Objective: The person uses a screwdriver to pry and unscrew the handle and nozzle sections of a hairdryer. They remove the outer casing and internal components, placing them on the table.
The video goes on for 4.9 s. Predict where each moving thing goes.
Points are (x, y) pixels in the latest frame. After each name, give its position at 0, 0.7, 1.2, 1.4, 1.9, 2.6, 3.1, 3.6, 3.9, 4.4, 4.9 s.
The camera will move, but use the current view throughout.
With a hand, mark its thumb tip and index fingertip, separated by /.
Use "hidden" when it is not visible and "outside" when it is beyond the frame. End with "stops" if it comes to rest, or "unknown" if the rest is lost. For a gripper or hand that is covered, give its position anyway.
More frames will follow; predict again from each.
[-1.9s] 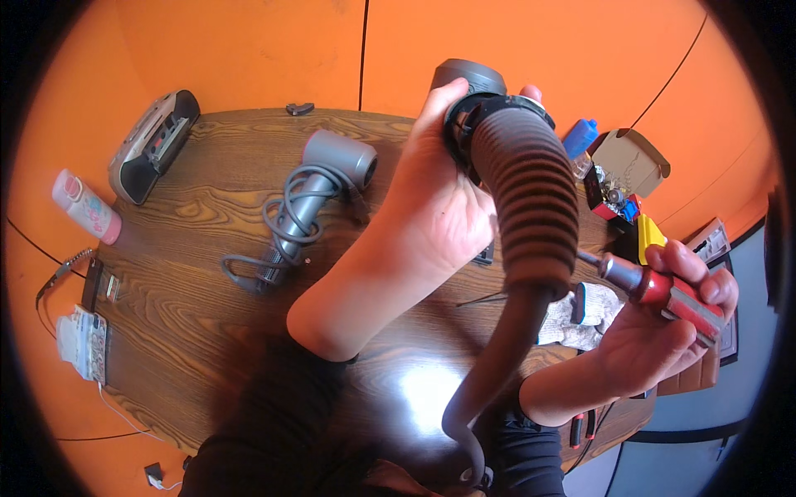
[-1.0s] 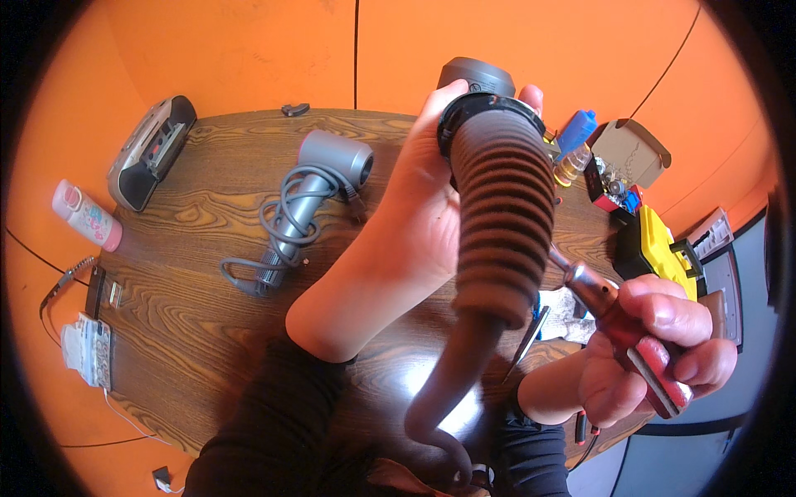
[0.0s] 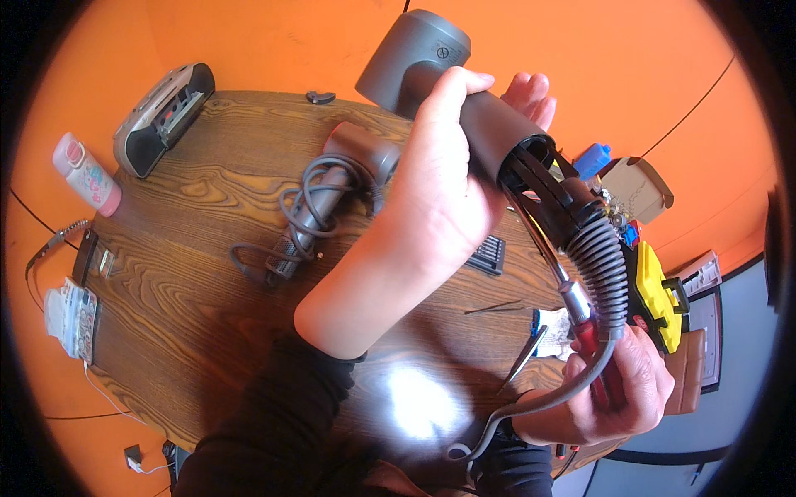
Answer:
gray hairdryer with open handle end: (483, 122) (435, 85) (434, 86) (435, 88) (435, 85) (419, 41) (411, 59) (447, 63) (523, 90) (557, 125) (549, 121)
red-handled flathead screwdriver: (582, 321) (524, 273) (487, 288) (475, 289) (475, 284) (611, 282) (646, 303) (677, 261) (616, 197) stops
left hand: (483, 67)/(508, 82) (436, 41)/(453, 53) (423, 42)/(449, 60) (422, 44)/(448, 65) (414, 44)/(448, 61) (502, 16)/(490, 5) (492, 38)/(491, 39) (514, 50)/(490, 48) (577, 106)/(551, 93) (612, 164)/(573, 115) (593, 152)/(561, 115)
right hand: (565, 351)/(609, 305) (506, 303)/(532, 272) (474, 308)/(491, 279) (462, 315)/(484, 275) (463, 313)/(493, 270) (635, 312)/(616, 258) (664, 341)/(658, 303) (703, 290)/(690, 234) (613, 242)/(602, 199) (548, 251)/(530, 243) (543, 245)/(517, 220)

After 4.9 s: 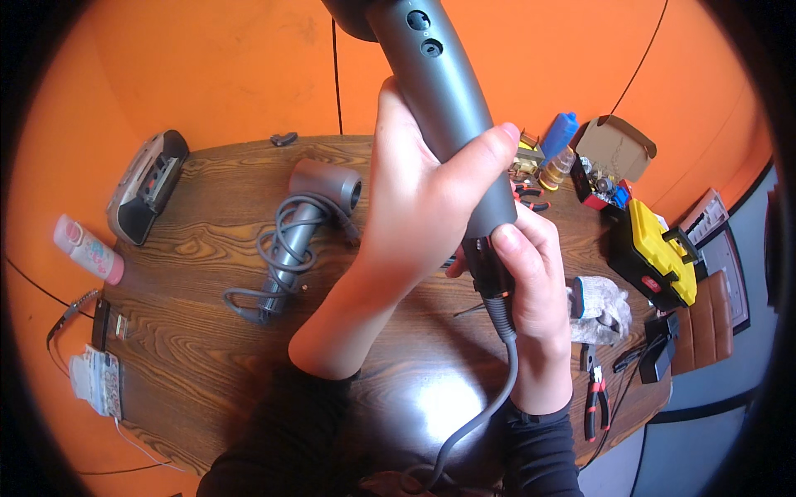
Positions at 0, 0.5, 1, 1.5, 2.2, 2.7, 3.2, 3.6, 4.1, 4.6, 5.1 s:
gray hairdryer with open handle end: (450, 109) (440, 102) (450, 107) (445, 99) (441, 114) (441, 129) (429, 144) (424, 137) (433, 118) stops
red-handled flathead screwdriver: (559, 160) (561, 159) (645, 225) (598, 257) (660, 245) (640, 231) (604, 223) (598, 162) (598, 144) (593, 134) (585, 119)
left hand: (500, 124)/(464, 98) (499, 122)/(450, 87) (493, 101)/(464, 96) (476, 90)/(461, 99) (428, 65)/(458, 100) (427, 104)/(481, 127) (417, 114)/(454, 131) (464, 103)/(465, 108) (489, 99)/(516, 100) (490, 91)/(512, 96) (426, 76)/(500, 91)
right hand: (478, 235)/(454, 216) (578, 184)/(580, 140) (674, 247)/(662, 192) (563, 260)/(602, 212) (679, 257)/(674, 206) (661, 233)/(651, 165) (612, 227)/(637, 181) (616, 211)/(642, 165) (616, 217)/(643, 166) (607, 223)/(634, 174) (603, 223)/(629, 177)

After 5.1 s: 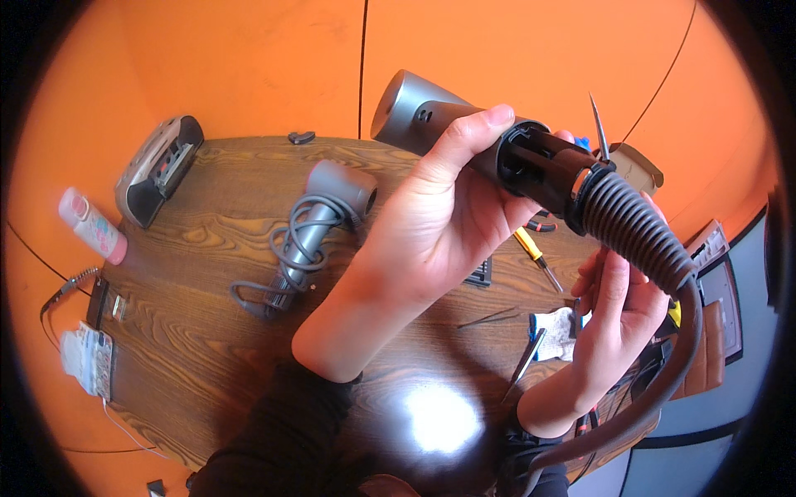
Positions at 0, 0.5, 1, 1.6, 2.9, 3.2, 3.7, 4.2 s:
gray hairdryer with open handle end: (463, 132) (466, 108) (483, 118) (470, 114) (472, 131) (467, 131) (479, 139) (494, 142)
red-handled flathead screwdriver: (604, 149) (627, 243) (624, 246) (609, 243) (589, 246) (591, 247) stops
left hand: (467, 95)/(530, 116) (415, 83)/(506, 109) (493, 118)/(536, 144) (462, 92)/(515, 111) (472, 105)/(504, 137) (466, 105)/(507, 135) (468, 114)/(506, 148) (474, 113)/(544, 159)
right hand: (613, 247)/(640, 206) (630, 246)/(659, 213) (628, 248)/(659, 204) (612, 247)/(644, 204) (586, 255)/(621, 201) (584, 255)/(620, 200) (581, 260)/(619, 208) (586, 261)/(624, 209)

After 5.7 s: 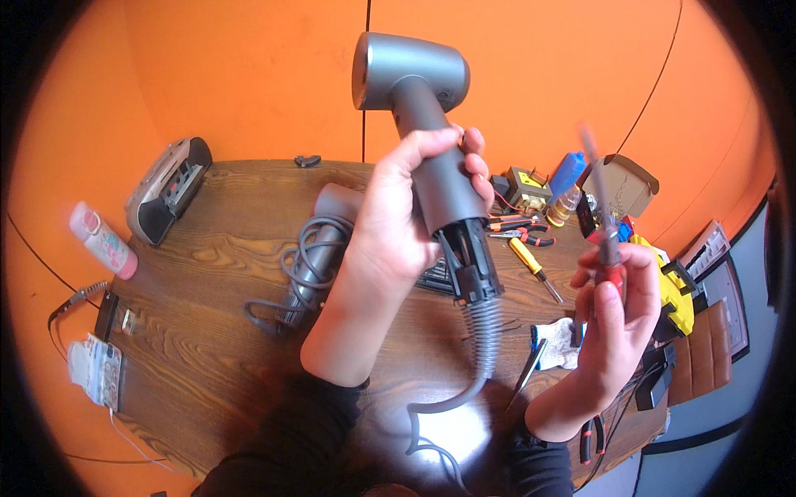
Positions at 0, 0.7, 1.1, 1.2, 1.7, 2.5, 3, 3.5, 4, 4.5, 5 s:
gray hairdryer with open handle end: (429, 134) (374, 120) (407, 142) (430, 170) (455, 318) (443, 340) (447, 342) (454, 342) (448, 338) (453, 351) (454, 350)
red-handled flathead screwdriver: (609, 271) (559, 311) (539, 307) (538, 320) (497, 417) (501, 429) (508, 415) (520, 399) (512, 410) (506, 425) (505, 418)
left hand: (439, 132)/(461, 134) (398, 101)/(413, 105) (396, 99)/(428, 120) (394, 123)/(439, 141) (465, 303)/(470, 287) (467, 298)/(460, 311) (471, 300)/(464, 305) (477, 298)/(475, 302) (472, 297)/(476, 305) (474, 324)/(471, 330) (474, 322)/(470, 326)
right hand: (598, 285)/(611, 252) (565, 320)/(560, 288) (548, 318)/(542, 294) (547, 331)/(539, 310) (494, 419)/(494, 406) (494, 434)/(495, 412) (501, 421)/(498, 400) (510, 410)/(504, 393) (503, 419)/(500, 403) (502, 433)/(499, 409) (502, 420)/(497, 412)

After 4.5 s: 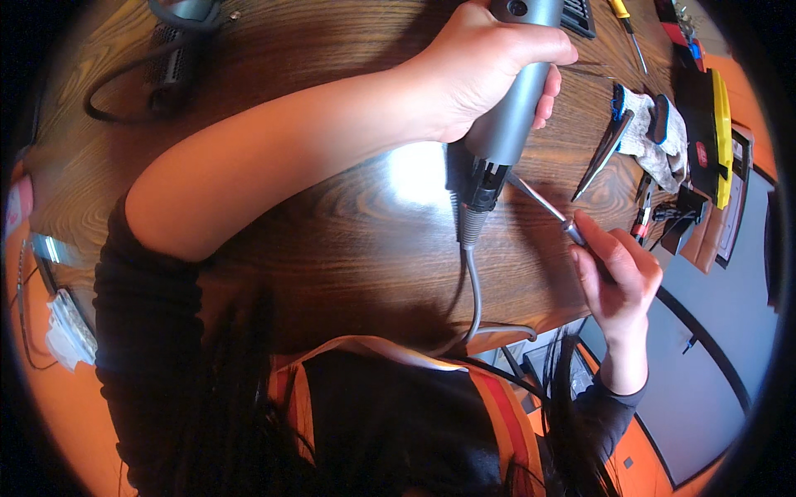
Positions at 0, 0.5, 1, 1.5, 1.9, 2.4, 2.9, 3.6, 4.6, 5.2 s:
gray hairdryer with open handle end: (520, 87) (525, 88) (529, 92) (533, 108) (534, 107) (530, 113) (529, 116) (523, 106) (517, 102) (524, 104)
red-handled flathead screwdriver: (582, 241) (584, 229) (583, 243) (582, 221) (579, 223) (574, 212) (553, 207) (543, 214) (531, 194) (520, 219)
left hand: (574, 53)/(557, 58) (579, 49)/(563, 52) (580, 52)/(565, 58) (584, 56)/(568, 58) (587, 60)/(569, 66) (589, 56)/(571, 64) (587, 55)/(567, 59) (579, 67)/(566, 69) (579, 60)/(570, 70) (580, 63)/(568, 62)
right hand: (571, 248)/(580, 213) (581, 233)/(571, 212) (573, 253)/(582, 217) (572, 236)/(574, 198) (562, 228)/(564, 198) (563, 221)/(561, 191) (543, 217)/(543, 187) (529, 230)/(532, 200) (537, 218)/(524, 179) (502, 226)/(507, 196)

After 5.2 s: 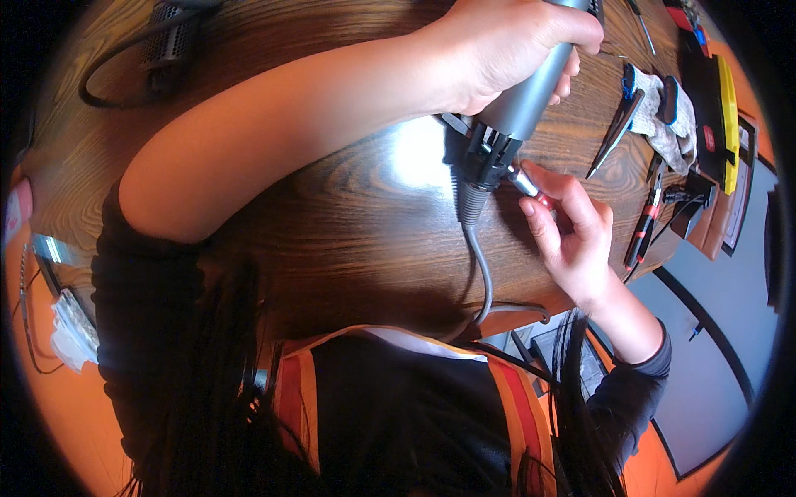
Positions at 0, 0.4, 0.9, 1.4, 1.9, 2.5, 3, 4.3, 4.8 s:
gray hairdryer with open handle end: (540, 77) (544, 77) (543, 78) (692, 145) outside (113, 412) (155, 438) (205, 429) (210, 424)
red-handled flathead screwdriver: (537, 195) (531, 202) (542, 197) (584, 309) (598, 339) (579, 236) (523, 175) (536, 68) (533, 51)
left hand: (595, 38)/(583, 36) (602, 42)/(588, 36) (600, 41)/(585, 38) (716, 219)/(705, 162) (664, 161)/outside unknown
right hand: (519, 202)/(524, 171) (512, 206)/(522, 172) (518, 210)/(528, 175) (569, 333)/(560, 311) (582, 341)/(600, 328) (574, 241)/(581, 204) (518, 191)/(516, 156) (532, 169)/(512, 145) (533, 159)/(512, 136)

